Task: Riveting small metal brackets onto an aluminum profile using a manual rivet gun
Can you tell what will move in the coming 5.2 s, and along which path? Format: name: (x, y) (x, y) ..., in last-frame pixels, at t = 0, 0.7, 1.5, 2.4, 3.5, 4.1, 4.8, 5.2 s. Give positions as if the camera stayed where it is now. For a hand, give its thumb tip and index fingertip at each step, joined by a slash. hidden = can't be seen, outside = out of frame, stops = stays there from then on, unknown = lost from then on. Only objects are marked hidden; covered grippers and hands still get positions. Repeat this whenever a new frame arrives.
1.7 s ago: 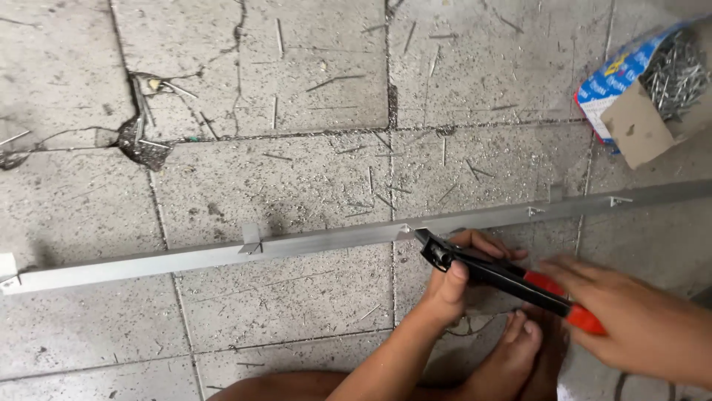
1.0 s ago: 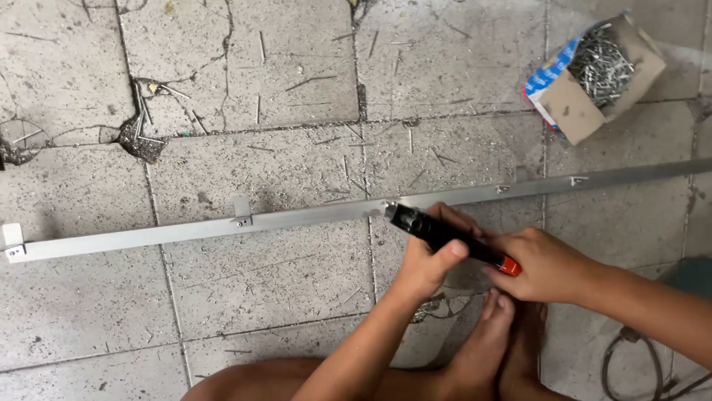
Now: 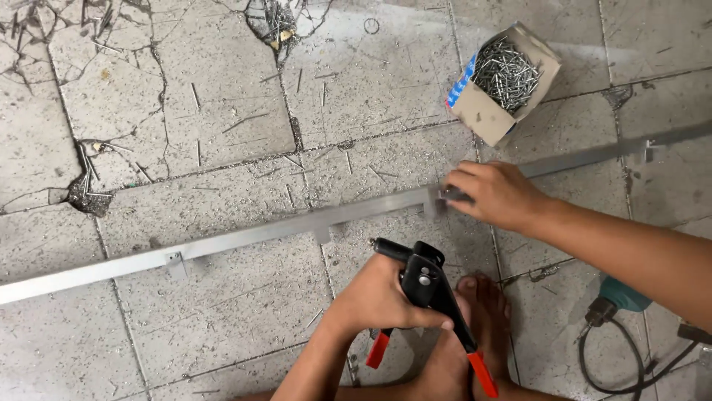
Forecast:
black rivet gun with red grips: (428, 290) (450, 298) (491, 321) (538, 278) (527, 215) (519, 214) (515, 211) (522, 215)
long aluminum profile with brackets: (356, 211) (378, 210) stops
silver blind rivet: hidden hidden (515, 156) (476, 234) (445, 196) hidden hidden hidden
left hand: (452, 324)/(440, 285) (462, 332)/(456, 292) (498, 353)/(491, 308) (569, 324)/(504, 267) (507, 172)/(507, 188) (487, 177)/(500, 190) (475, 179)/(498, 194) (476, 182)/(503, 196)
right hand: (452, 203)/(447, 185) (485, 87)/(475, 81) (505, 166)/(502, 174) (542, 356)/(509, 218) (553, 265)/(578, 261) (553, 259)/(573, 251) (555, 254)/(559, 245) (566, 269)/(591, 261)

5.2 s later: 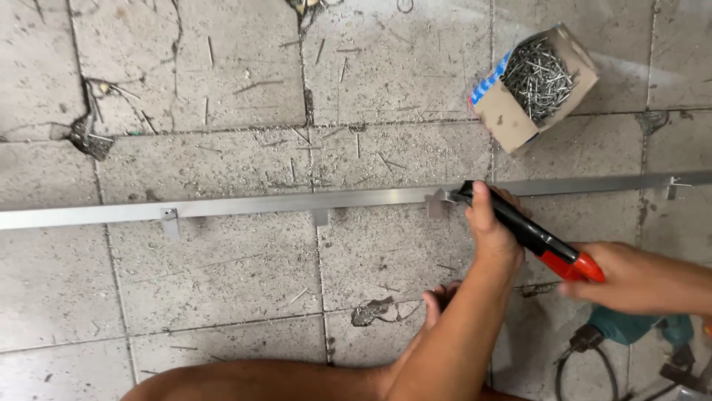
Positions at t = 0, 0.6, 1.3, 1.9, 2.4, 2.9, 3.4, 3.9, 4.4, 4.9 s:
black rivet gun with red grips: (521, 226) (507, 199) (449, 307) (442, 346) (460, 328) (441, 301) (419, 280) (471, 312) (341, 357) (409, 305)
long aluminum profile with brackets: (373, 197) (373, 197) (341, 231) (360, 204) (369, 211) (384, 221) stops
silver blind rivet: hidden hidden hidden hidden hidden hidden hidden (393, 371) (338, 307) (308, 272)
left hand: (479, 185)/(505, 203) (526, 186)/(532, 189) (465, 366)/(440, 303) outside/(433, 347) (466, 379)/(473, 327) (461, 340)/(460, 298) (449, 315)/(439, 260) (459, 315)/(443, 316) (460, 327)/(454, 324) (421, 370)/(383, 370)
right hand: (555, 289)/(582, 285) (545, 255)/(550, 240) (500, 220)/(489, 193) (546, 190)/(533, 172) unknown

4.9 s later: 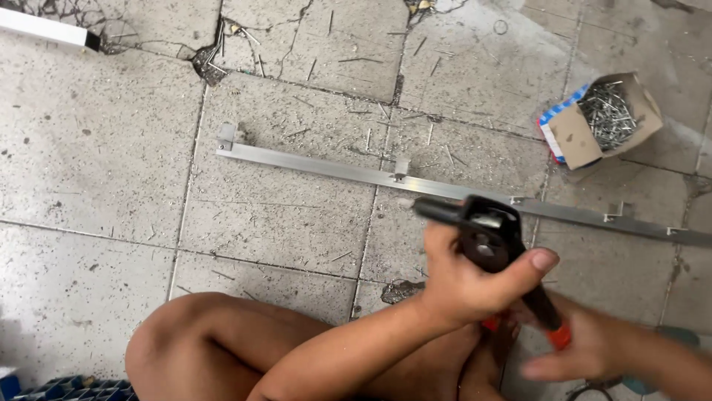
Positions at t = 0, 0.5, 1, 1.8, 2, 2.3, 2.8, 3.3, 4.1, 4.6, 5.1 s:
black rivet gun with red grips: (495, 245) (470, 224) (462, 219) (463, 215) (467, 214) (460, 211) (474, 204) (453, 194) (446, 205) (450, 236) (451, 226)
silver blind rivet: (405, 203) (402, 181) hidden hidden hidden hidden hidden hidden hidden hidden hidden
left hand: (547, 250)/(494, 263) (465, 184)/(451, 201) (456, 184)/(451, 195) (439, 183)/(460, 190) (445, 170)/(466, 184) (429, 183)/(463, 189) (445, 156)/(470, 176) (450, 167)/(458, 194) (426, 171)/(451, 187) (411, 183)/(442, 199) (413, 175)/(450, 187)
right hand: (528, 373)/(495, 305) (493, 276)/(494, 273) (493, 269)/(493, 261) (498, 257)/(491, 250) (490, 273)/(504, 270) (499, 253)/(500, 253) (500, 256)/(501, 253) (464, 221)/(462, 183) (458, 237)/(453, 198) (494, 276)/(503, 264) (498, 312)/(515, 255)

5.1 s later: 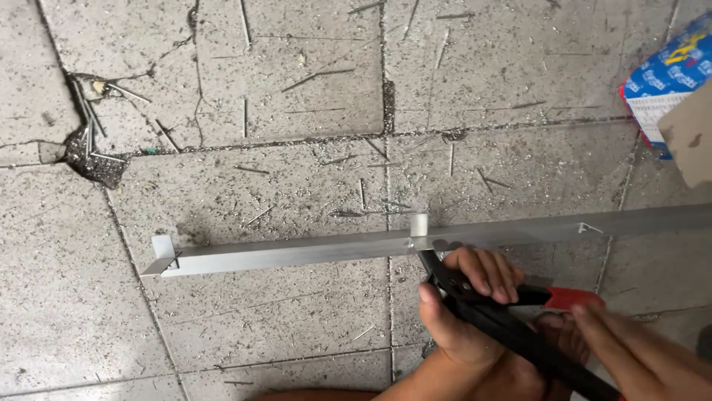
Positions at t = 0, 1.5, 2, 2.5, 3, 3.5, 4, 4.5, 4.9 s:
black rivet gun with red grips: (489, 314) (518, 308) outside (592, 359) (582, 334) (604, 359) (588, 374) (597, 369) (546, 378)
long aluminum profile with brackets: (451, 237) (451, 237) (451, 237) (579, 228) (551, 296) stops
silver blind rivet: hidden hidden hidden hidden hidden hidden outside (473, 376) (425, 317)
left hand: (425, 289)/(484, 294) (587, 400)/(549, 312) outside/(605, 398) (609, 390)/(589, 342) (577, 358)/(556, 315) (600, 394)/(582, 339) (604, 385)/(589, 340) (573, 363)/(585, 302) outside
right hand: outside/(580, 312) (568, 345)/(583, 323) (631, 257)/(643, 184) (613, 231)/(634, 230) outside outside outside outside outside/(539, 362)

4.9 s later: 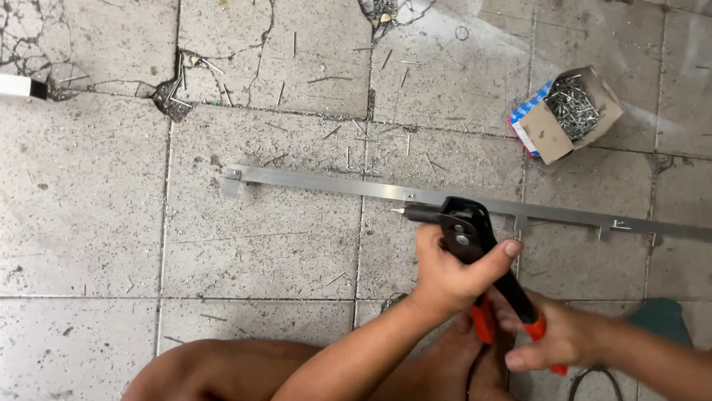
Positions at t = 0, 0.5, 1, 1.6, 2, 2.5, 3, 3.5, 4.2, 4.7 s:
black rivet gun with red grips: (473, 245) (481, 237) (475, 233) (474, 230) (469, 225) (484, 227) (478, 234) (483, 237) (491, 219) (531, 270)
long aluminum profile with brackets: (489, 206) (489, 206) (489, 206) (489, 206) (489, 206) (489, 206) (489, 206) (489, 206) (489, 206) (465, 224)
silver blind rivet: (397, 211) (412, 198) hidden hidden hidden hidden hidden hidden hidden hidden
left hand: (513, 239)/(468, 259) (490, 212)/(469, 227) (476, 203)/(452, 222) (465, 202)/(461, 217) (469, 207)/(482, 225) (468, 208)/(464, 230) (467, 206)/(488, 220) (467, 208)/(488, 219) (510, 238)/(491, 211) (538, 314)/(512, 274)
right hand: (511, 363)/(478, 290) (513, 294)/(507, 293) (508, 286)/(505, 286) (502, 294)/(524, 280) (490, 275)/(509, 271) (580, 286)/(607, 279) (494, 281)/(515, 280) (519, 310)/(511, 295) (544, 297)/(531, 278) (516, 248)/(501, 221)

